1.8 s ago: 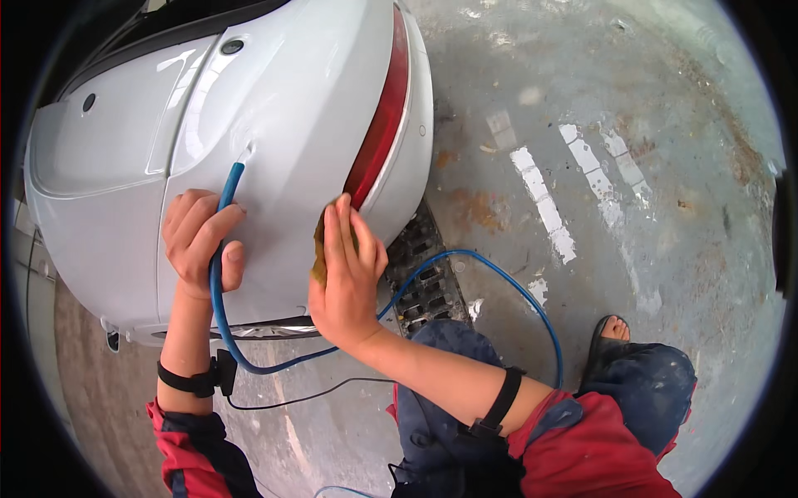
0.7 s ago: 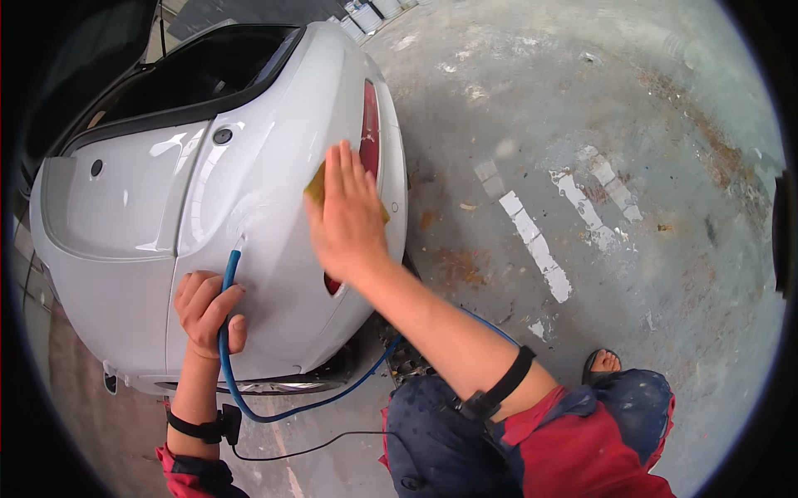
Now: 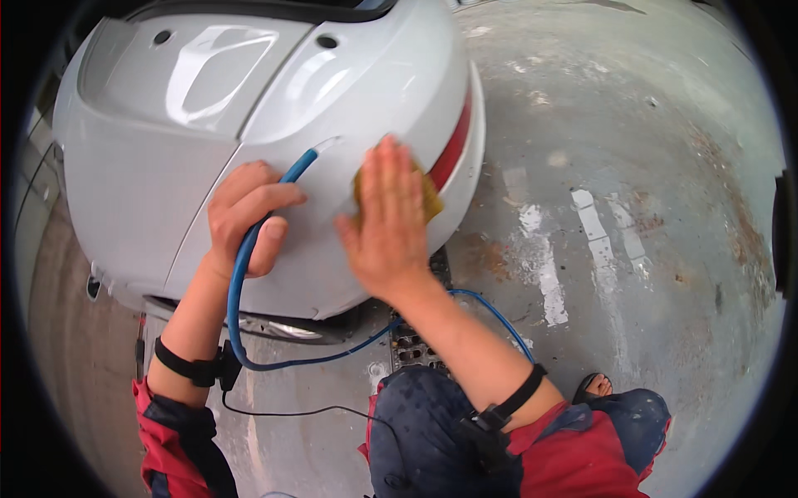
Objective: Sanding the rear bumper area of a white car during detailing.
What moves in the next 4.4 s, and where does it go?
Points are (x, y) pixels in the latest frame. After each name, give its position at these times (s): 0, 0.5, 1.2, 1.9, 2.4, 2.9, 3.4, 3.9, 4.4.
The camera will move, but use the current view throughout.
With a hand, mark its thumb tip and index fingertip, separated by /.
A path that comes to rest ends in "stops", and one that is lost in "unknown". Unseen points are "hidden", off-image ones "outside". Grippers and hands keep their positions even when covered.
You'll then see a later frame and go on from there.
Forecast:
blue water hose: (233, 305) (232, 365) (255, 303) (257, 309) (260, 313) (515, 323) (509, 319) (505, 318) hidden
yellow and black sandpaper: (397, 195) (403, 260) (401, 269) (409, 276) (407, 269) (409, 223) (406, 222) (427, 187) (435, 189)
left hand: (288, 225)/(288, 203) (252, 314)/(267, 287) (325, 223)/(313, 202) (330, 228)/(311, 203) (329, 232)/(309, 208) (404, 211)/(385, 201) (416, 206)/(400, 196) (415, 196)/(402, 187) unknown
right hand: (330, 223)/(368, 152) (367, 290)/(391, 249) (398, 247)/(402, 260) (405, 237)/(405, 254) (407, 232)/(412, 253) (402, 220)/(415, 218) (415, 201)/(425, 201) (420, 189)/(430, 191) (434, 185)/(442, 192)

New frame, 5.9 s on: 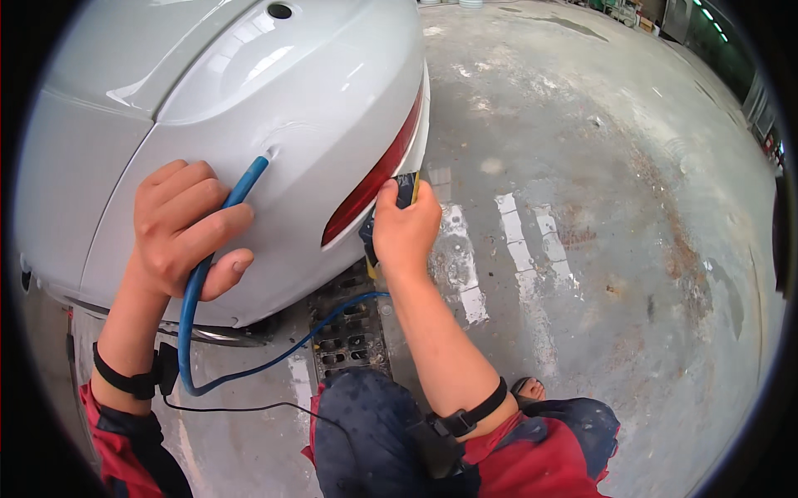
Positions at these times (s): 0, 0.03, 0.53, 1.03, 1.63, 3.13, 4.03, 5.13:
yellow and black sandpaper: (379, 218) (375, 220) (321, 280) (347, 260) (327, 270) (299, 304) (308, 293) (290, 297)
left hand: (255, 251)/(236, 216) (255, 251)/(236, 216) (255, 241)/(235, 211) (252, 239)/(233, 210) (251, 229)/(238, 204) (251, 237)/(235, 200) (254, 235)/(237, 206) (242, 226)/(228, 197)
right hand: (400, 169)/(406, 183) (396, 174)/(403, 190) (328, 247)/(320, 250) (365, 220)/(374, 235) (346, 245)/(343, 247) (326, 239)/(330, 267) (337, 227)/(341, 246) (315, 236)/(317, 253)

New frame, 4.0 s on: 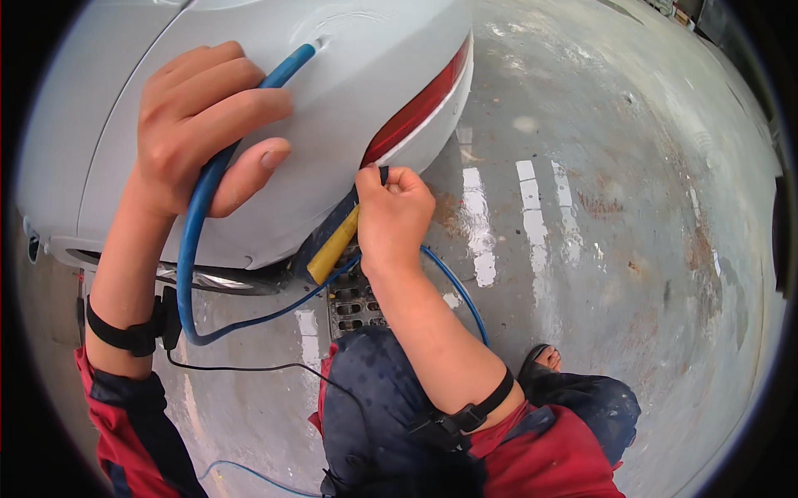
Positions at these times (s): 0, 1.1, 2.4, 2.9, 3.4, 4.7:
blue water hose: (186, 264) (184, 255) (184, 261) (177, 264) (177, 267) (177, 288)
yellow and black sandpaper: (337, 232) (315, 236) (390, 185) (378, 205) (369, 192) (368, 193)
left hand: (286, 146)/(269, 110) (273, 132)/(257, 102) (280, 122)/(268, 89) (284, 124)/(267, 88) (280, 120)/(267, 90) (266, 134)/(236, 116)
right hand: (375, 158)/(378, 180) (348, 168)/(349, 187) (385, 175)/(395, 162) (360, 184)/(374, 173) (370, 192)/(369, 175) (382, 188)/(363, 174)

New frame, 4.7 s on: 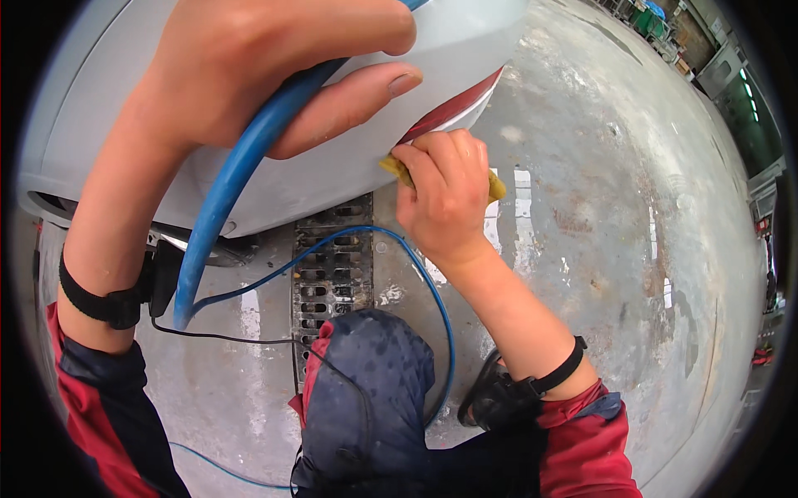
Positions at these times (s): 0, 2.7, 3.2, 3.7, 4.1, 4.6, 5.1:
blue water hose: (203, 237) hidden hidden (490, 278) (286, 121) (303, 106) (352, 81)
yellow and black sandpaper: (401, 171) (423, 93) (413, 97) (426, 96) (463, 93) (441, 104) (457, 93)
right hand: (414, 168)/(403, 151) (431, 89)/(437, 90) (416, 89)/(417, 95) (439, 88)/(437, 97) (461, 82)/(458, 98) (461, 72)/(457, 85) (469, 68)/(467, 83)

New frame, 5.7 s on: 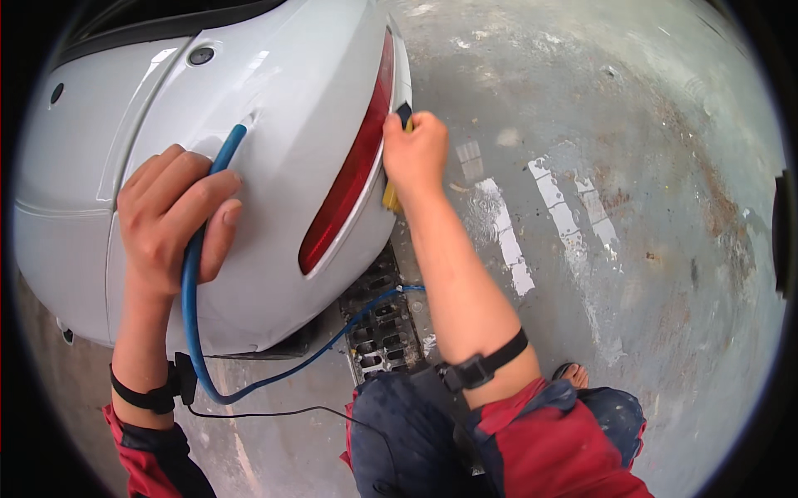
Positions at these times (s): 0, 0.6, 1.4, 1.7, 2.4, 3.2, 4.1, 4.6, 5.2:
blue water hose: (191, 330) (186, 319) (181, 314) (181, 310) (187, 302) (184, 319) (184, 327) (188, 324) (190, 317)
yellow and black sandpaper: (398, 143) (400, 174) (423, 156) (398, 168) (367, 204) (342, 247) (403, 213) (360, 237) (392, 179)
left hand: (230, 197)/(222, 184) (223, 189)/(215, 179) (214, 181)/(211, 172) (215, 180)/(212, 170) (217, 193)/(213, 175) (217, 177)/(214, 167) (218, 159)/(221, 158) (224, 163)/(224, 160) (222, 197)/(219, 180)
right hand: (384, 130)/(395, 141) (405, 132)/(404, 150) (407, 161)/(420, 143) (389, 173)/(403, 155) (355, 185)/(382, 148) (327, 243)/(357, 195) (388, 224)/(396, 208) (352, 231)/(361, 230) (377, 176)/(385, 172)

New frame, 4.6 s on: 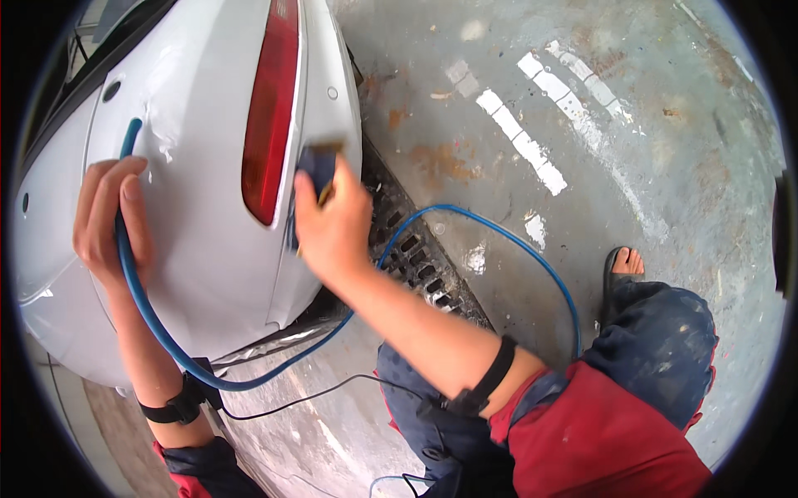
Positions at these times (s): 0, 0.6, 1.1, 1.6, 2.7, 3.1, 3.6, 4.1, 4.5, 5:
blue water hose: (152, 324) (145, 315) (139, 304) (133, 302) (139, 310) (149, 323) (150, 325) stops
yellow and black sandpaper: (314, 174) (324, 101) (314, 38) (306, 28) (312, 118) (317, 52) (330, 60) (323, 90) (324, 134) (315, 103)
left hand: (127, 167)/(133, 165) (135, 195)/(138, 183) (134, 203)/(135, 188) (133, 206)/(132, 194) (134, 194)/(135, 183) (129, 188)/(132, 178) (128, 182)/(133, 174) (134, 185)/(134, 181) (137, 188)/(135, 180) (138, 192)/(137, 181)
right hand: (302, 172)/(313, 167) (306, 105)/(314, 98) (301, 66)/(307, 69) (298, 59)/(302, 62) (297, 109)/(308, 102) (318, 81)/(318, 64) (312, 88)/(330, 60) (316, 121)/(330, 92) (320, 141)/(335, 106) (304, 145)/(326, 97)

